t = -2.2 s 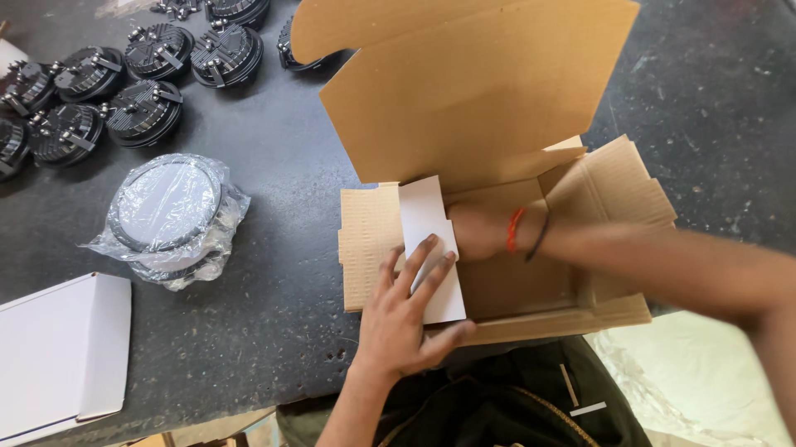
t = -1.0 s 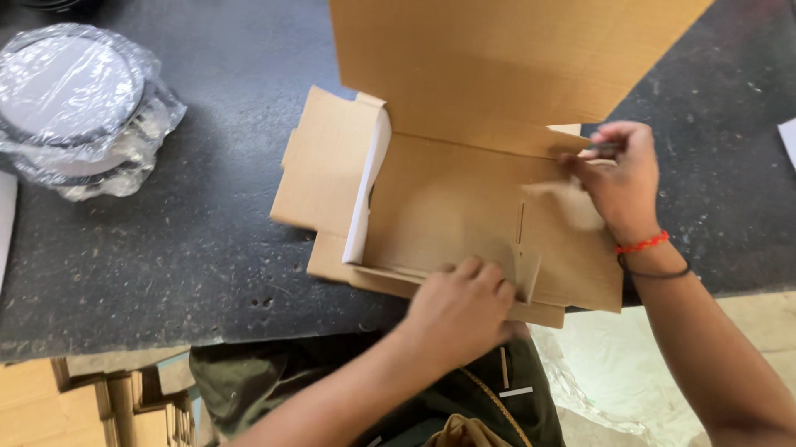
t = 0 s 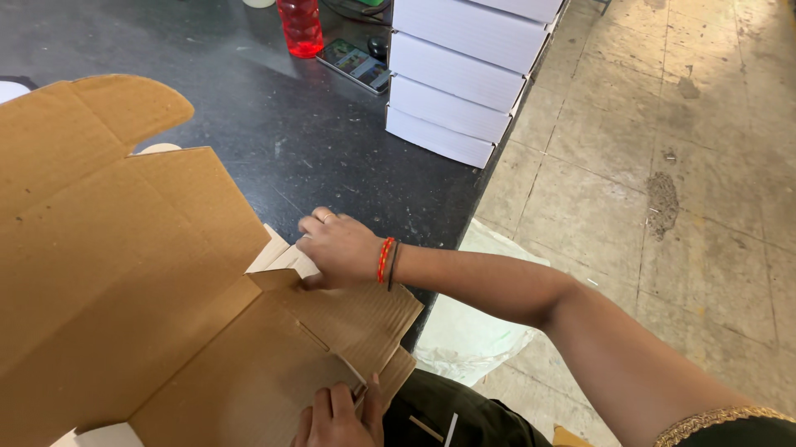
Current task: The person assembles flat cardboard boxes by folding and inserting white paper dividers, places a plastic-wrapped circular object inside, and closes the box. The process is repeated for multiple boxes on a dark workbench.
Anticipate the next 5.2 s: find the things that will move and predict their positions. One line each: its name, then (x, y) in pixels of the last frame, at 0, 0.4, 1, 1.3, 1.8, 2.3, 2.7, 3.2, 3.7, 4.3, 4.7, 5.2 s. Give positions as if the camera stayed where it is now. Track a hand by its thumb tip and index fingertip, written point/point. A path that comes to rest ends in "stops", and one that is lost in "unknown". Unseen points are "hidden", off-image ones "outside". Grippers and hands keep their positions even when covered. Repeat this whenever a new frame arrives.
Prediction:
white and brown cardboard box: (205, 348) (210, 356) (199, 367) (177, 377) (173, 361) (206, 346) (242, 346) (270, 352) (225, 328) (222, 329) (223, 337) (202, 324)
plastic-wrapped round light: (10, 91) (10, 91) (10, 91) (10, 91) (10, 91) (10, 91) (10, 91) (10, 91) (10, 91) outside outside (244, 402)
left hand: (373, 379)/(348, 402) (379, 367)/(349, 391) (354, 351)/(326, 388) (348, 348)/(293, 338) (364, 355)/(318, 335) (138, 413)/(84, 406) (159, 414)/(137, 403) (145, 411)/(136, 403) outside outside outside (103, 426)/(79, 429)
right hand: (306, 293)/(310, 250) (282, 264)/(269, 247) (220, 270)/(224, 277) (207, 334)/(219, 274) (259, 320)/(248, 293) (253, 287)/(219, 260) (277, 280)/(254, 271) (257, 264)/(252, 260) (255, 265)/(241, 259) (255, 264)/(246, 263) (252, 273)/(227, 265) (248, 267)/(236, 264)

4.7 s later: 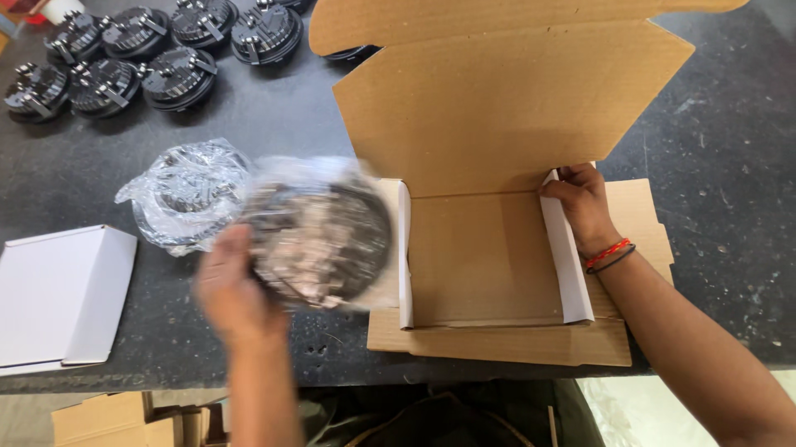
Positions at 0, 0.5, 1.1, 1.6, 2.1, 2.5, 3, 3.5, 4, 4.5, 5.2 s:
white and brown cardboard box: (483, 209) (482, 189) (484, 193) (489, 248) (484, 280) (488, 274) (491, 273) (500, 279) (511, 271) (519, 178) (517, 169)
plastic-wrapped round light: (317, 238) (471, 258) (471, 258) (471, 258) hidden hidden hidden hidden hidden hidden hidden
left hand: (233, 227)/(245, 215) (407, 191)/(400, 182) (406, 114)/(412, 114) (353, 189)/(442, 196) (485, 309)/(456, 231) (481, 371)/(442, 287) (463, 368)/(411, 295) (422, 370)/(399, 330) (400, 336)/(389, 307) (399, 144)/(369, 208) (407, 138)/(385, 172)
right hand: (542, 187)/(535, 166) (545, 181)/(540, 171) (592, 90)/(592, 72) (698, 155)/(546, 179) (500, 323)/(493, 237) (496, 399)/(488, 304) (525, 383)/(527, 309) (611, 376)/(616, 324) (695, 353)/(692, 337) (668, 126)/(691, 180) (644, 132)/(697, 174)

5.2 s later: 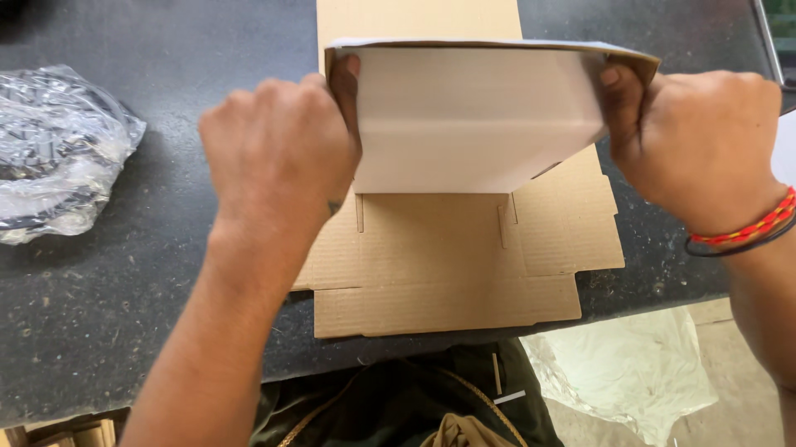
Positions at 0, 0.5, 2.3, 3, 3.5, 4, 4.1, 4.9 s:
white and brown cardboard box: (479, 118) (462, 117) (482, 153) (502, 136) outside outside outside outside
white and brown cardboard box: (442, 230) (442, 230) (442, 230) (442, 230) (442, 230) (442, 230) (442, 230) (443, 152)
left hand: (347, 75)/(318, 120) (424, 147)/(371, 45) (362, 147)/(348, 125) (487, 169)/(478, 47) outside outside outside outside
right hand: (611, 79)/(651, 126) (541, 117)/(571, 12) unknown

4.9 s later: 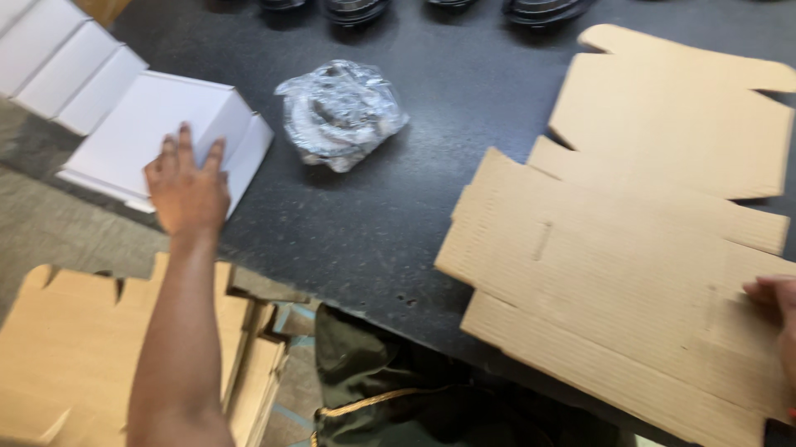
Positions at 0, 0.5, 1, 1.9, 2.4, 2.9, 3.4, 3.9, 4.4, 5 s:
white and brown cardboard box: (162, 137) (248, 155) stops
white and brown cardboard box: (647, 230) (630, 242) (628, 251) (591, 261) (591, 266) (622, 280) (644, 267) (643, 272) (605, 271) (601, 294)
left hand: (229, 168)/(223, 134) (461, 250)/(426, 215) (454, 256)/(432, 220) (447, 300)/(442, 275) (439, 304)/(436, 279) (414, 319)/(411, 286) (531, 330)/(541, 277) (539, 322)/(530, 264) (516, 311)/(507, 276) (497, 315)/(498, 268)
right hand: (778, 286)/(750, 299) outside outside outside outside outside (678, 385)/(726, 342) (684, 369)/(760, 327) (575, 413)/(591, 370) (588, 263)/(580, 257)

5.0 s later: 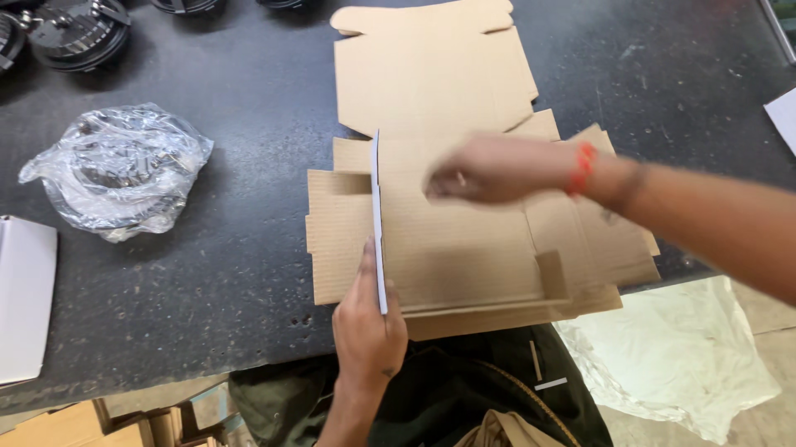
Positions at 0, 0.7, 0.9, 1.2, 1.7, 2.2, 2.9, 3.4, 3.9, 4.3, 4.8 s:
white and brown cardboard box: (454, 217) (468, 198) (473, 197) (466, 182) (466, 186) (468, 184) (451, 174) (453, 164) (455, 179) stops
left hand: (387, 282)/(368, 240) (389, 281)/(379, 249) (389, 277)/(380, 246) (396, 259)/(381, 220) (397, 270)/(401, 218) (417, 237)/(400, 203) (379, 165)/(362, 126) (511, 287)/(484, 261) (547, 291)/(506, 280) (554, 286)/(505, 277) (562, 284)/(514, 276)
right hand: (434, 197)/(430, 195) (386, 136)/(401, 145) (395, 149)/(410, 161) (385, 187)/(395, 171) (394, 200)/(395, 193) (472, 191)/(470, 188) (484, 165)/(492, 170) (563, 125)/(588, 134) (528, 160)/(541, 162) (546, 188)/(553, 187) (584, 142)/(594, 118)

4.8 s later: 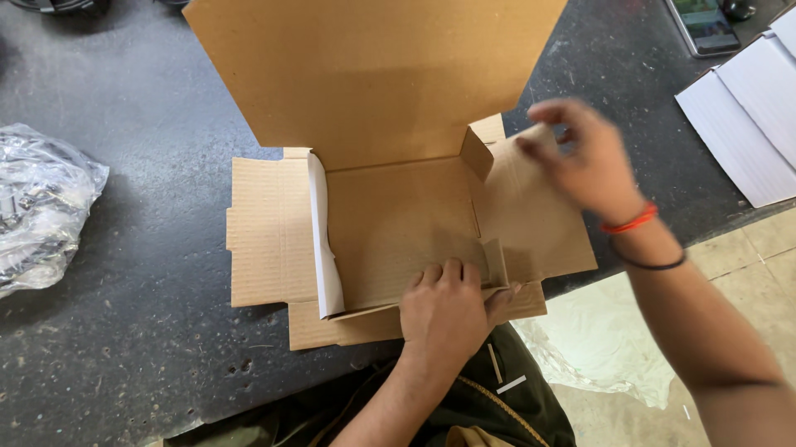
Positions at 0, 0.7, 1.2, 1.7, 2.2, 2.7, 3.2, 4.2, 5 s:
white and brown cardboard box: (398, 186) (387, 188) (384, 185) (385, 182) (380, 167) (373, 176) (380, 146) (376, 156) (348, 82)
plastic-wrapped round light: (37, 205) (37, 205) (37, 205) (37, 205) outside (53, 199) (382, 209) (380, 234) hidden
left hand: (513, 290)/(467, 285) (512, 253)/(466, 220) (523, 260)/(479, 252) (315, 262)/(300, 238) (89, 179)/(9, 144) (97, 229)/(8, 221) (375, 266)/(379, 227) (287, 160)/(283, 148) (341, 129)/(345, 131)
right hand: (523, 147)/(530, 122) (445, 102)/(426, 98) (462, 181)/(477, 143) (477, 129)/(486, 140) (470, 151)/(480, 153) (460, 161)/(472, 165) (470, 157)/(474, 167) (434, 131)/(431, 111) (362, 89)/(363, 69)

